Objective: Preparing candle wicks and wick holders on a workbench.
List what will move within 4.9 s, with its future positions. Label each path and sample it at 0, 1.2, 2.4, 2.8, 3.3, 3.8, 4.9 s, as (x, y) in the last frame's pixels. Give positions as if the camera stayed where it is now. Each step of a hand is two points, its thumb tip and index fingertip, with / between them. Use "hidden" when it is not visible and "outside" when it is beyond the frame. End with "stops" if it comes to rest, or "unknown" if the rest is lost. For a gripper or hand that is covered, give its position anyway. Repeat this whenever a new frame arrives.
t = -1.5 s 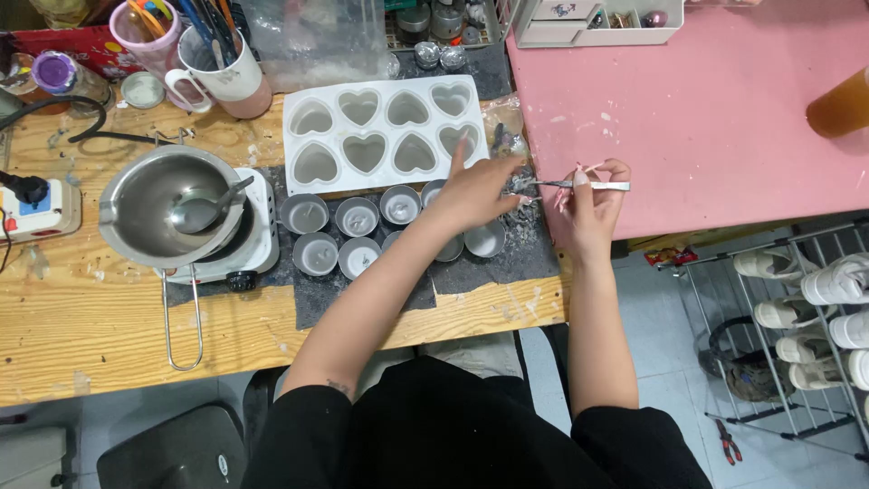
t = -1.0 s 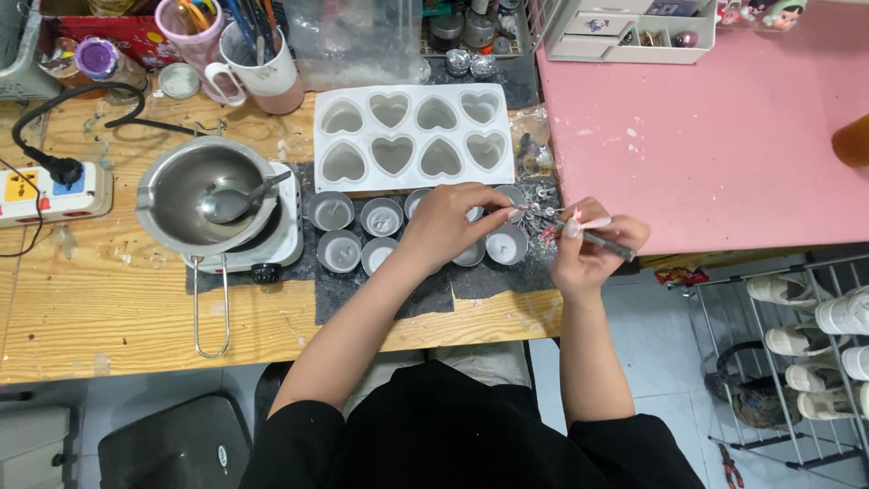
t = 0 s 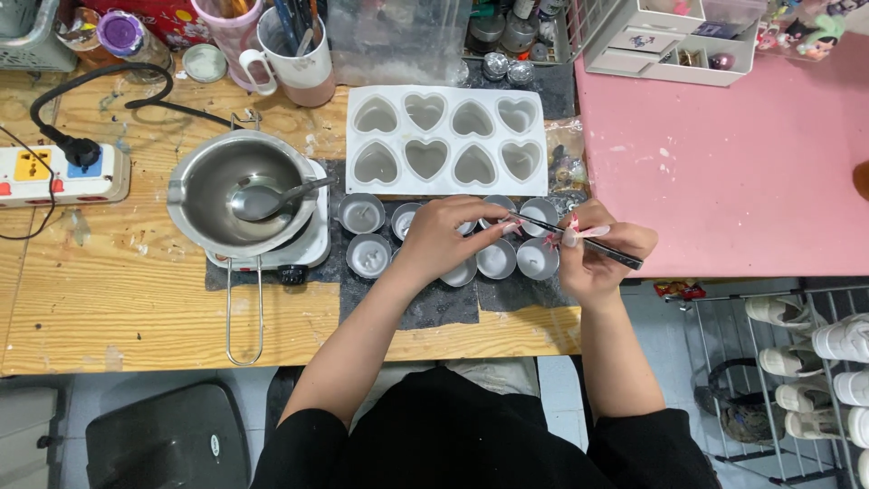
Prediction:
metal tweezers: (577, 239) (557, 231) (409, 129) (378, 133) (378, 137) (378, 140) (408, 132)
short wick with metal tab: (515, 216) (502, 221) (390, 166) (379, 165) stops
left hand: (508, 232)/(507, 218) (494, 226)/(496, 211) (455, 209)/(398, 184) (454, 213)/(400, 187) (456, 212)/(401, 188) (456, 211)/(400, 184) (458, 213)/(407, 182)
right hand: (566, 229)/(607, 230) (543, 230)/(559, 223) (398, 132)/(404, 110) (370, 136)/(371, 117) (373, 143)/(370, 121) (372, 144)/(370, 124) (402, 131)/(408, 104)

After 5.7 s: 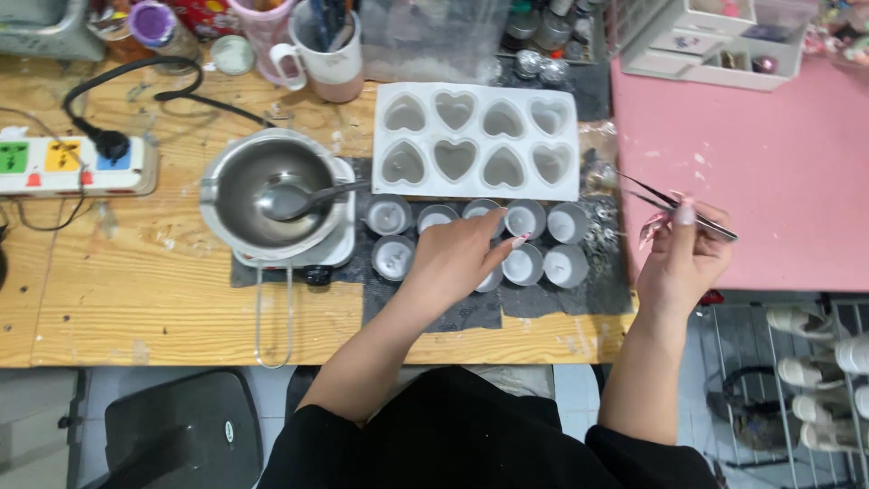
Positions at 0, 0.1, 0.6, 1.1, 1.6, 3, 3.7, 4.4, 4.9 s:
metal tweezers: (679, 208) (702, 234) (669, 289) (641, 258) (659, 264) (690, 265) (669, 269) (639, 269) (638, 241)
short wick with metal tab: hidden hidden hidden hidden hidden hidden (629, 235) (577, 225) (571, 208)
left hand: (517, 243)/(500, 212) (528, 252)/(514, 223) (575, 295)/(594, 261) (598, 257)/(632, 212) (606, 245)/(638, 211) (644, 220)/(635, 215) (631, 226)/(623, 216) (572, 219)/(574, 218) (560, 208)/(559, 201)
right hand: (688, 209)/(688, 207) (724, 236)/(714, 237) (660, 278)/(682, 279) (626, 253)/(644, 243) (649, 255)/(680, 251) (697, 257)/(715, 258) (668, 261)/(695, 262) (614, 268)/(655, 255) (630, 233)/(677, 235)

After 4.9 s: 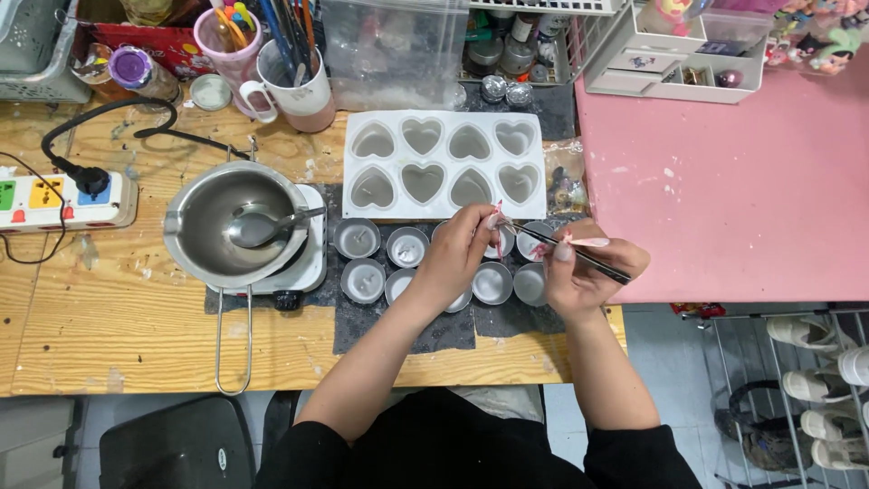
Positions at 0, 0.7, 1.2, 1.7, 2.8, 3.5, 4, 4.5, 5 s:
metal tweezers: (568, 251) (569, 262) (567, 260) (558, 261) (569, 251) (612, 219) (581, 226) (579, 233) (577, 236)
short wick with metal tab: (505, 221) (503, 228) (505, 230) (505, 226) (509, 216) (548, 199) (517, 215) (514, 216) (516, 224)
left hand: (493, 221)/(495, 214) (491, 218)/(495, 231) (490, 219)/(495, 230) (495, 217)/(507, 224) (491, 214)/(506, 214) (508, 233)/(507, 205) (507, 229)/(510, 204) (504, 227)/(511, 206) (505, 234)/(514, 219)
right hand: (561, 243)/(603, 244) (556, 254)/(599, 256) (558, 249)/(598, 254) (550, 253)/(581, 260) (561, 242)/(600, 250) (613, 207)/(640, 215) (577, 216)/(611, 216) (570, 223)/(609, 223) (567, 229)/(603, 223)

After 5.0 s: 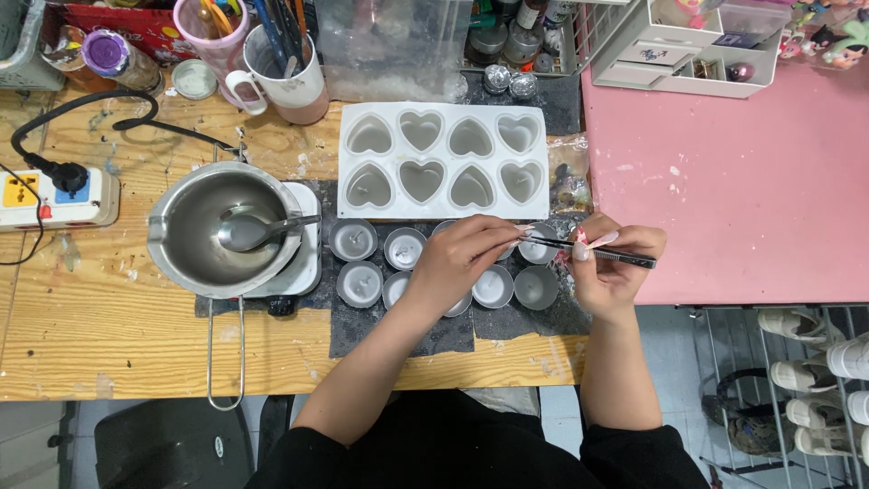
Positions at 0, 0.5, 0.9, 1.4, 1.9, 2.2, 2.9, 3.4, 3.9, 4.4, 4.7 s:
metal tweezers: (588, 250) (591, 252) (600, 242) (569, 105) (548, 101) stops
short wick with metal tab: (524, 236) (523, 239) (525, 230) (529, 134) (514, 131) stops
left hand: (512, 247)/(522, 232) (510, 249)/(521, 229) (508, 245)/(513, 210) (510, 256)/(507, 218) (516, 260)/(502, 211) stops
right hand: (577, 243)/(616, 238) (586, 241)/(623, 240) (591, 233)/(629, 230) (561, 99)/(583, 75) (541, 97)/(561, 76) (533, 99)/(550, 75) stops

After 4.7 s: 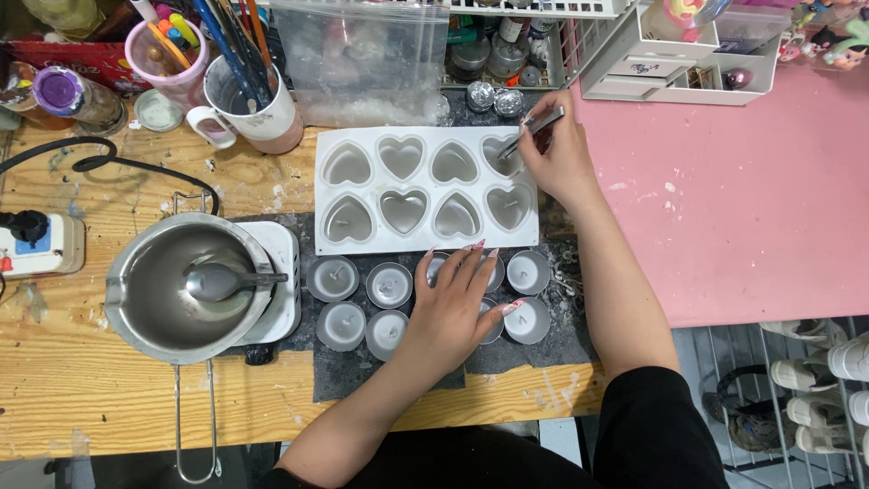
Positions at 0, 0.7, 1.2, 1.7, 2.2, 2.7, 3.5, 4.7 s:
metal tweezers: (532, 133) (645, 214) (626, 286) (636, 291) (608, 297) (615, 293) (627, 298) (639, 304)
left hand: (509, 311)/(491, 256) (513, 317)/(510, 275) (526, 328)/(528, 294) (538, 313)/(546, 279) (544, 267)/(547, 265) (540, 262)/(540, 261) (539, 269)/(539, 266) (545, 278)/(543, 271)
right hand: (520, 133)/(541, 109) (633, 215)/(643, 201) (620, 275)/(639, 275) (633, 278)/(663, 279) (594, 289)/(627, 269) (608, 281)/(640, 273) (626, 285)/(657, 283) (634, 292)/(666, 288)

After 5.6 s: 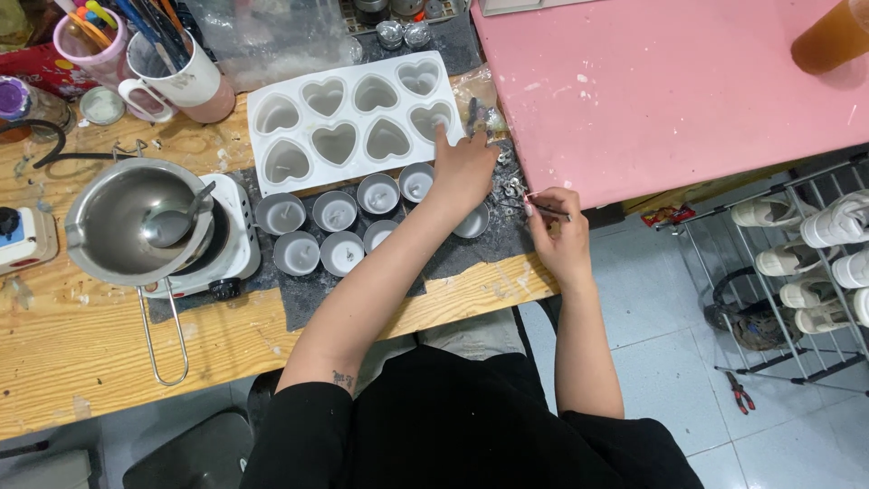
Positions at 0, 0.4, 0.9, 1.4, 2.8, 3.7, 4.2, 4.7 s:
metal tweezers: (546, 209) (545, 206) (548, 189) (539, 191) (491, 224) (469, 237) (469, 243) (462, 245)
short wick with metal tab: hidden hidden hidden hidden (415, 240) (403, 246) (399, 240) (397, 240)
left hand: (481, 183)/(487, 160) (475, 166)/(483, 166) (475, 167)/(482, 169) (477, 166)/(482, 168) (404, 231)/(436, 224) (396, 226)/(418, 256) (390, 225)/(401, 253) (391, 225)/(405, 250)
right hand: (531, 207)/(546, 193) (530, 200)/(544, 193) (539, 181)/(559, 175) (529, 184)/(551, 173) (488, 210)/(513, 192) (460, 231)/(498, 216) (464, 242)/(484, 219) (459, 245)/(475, 228)

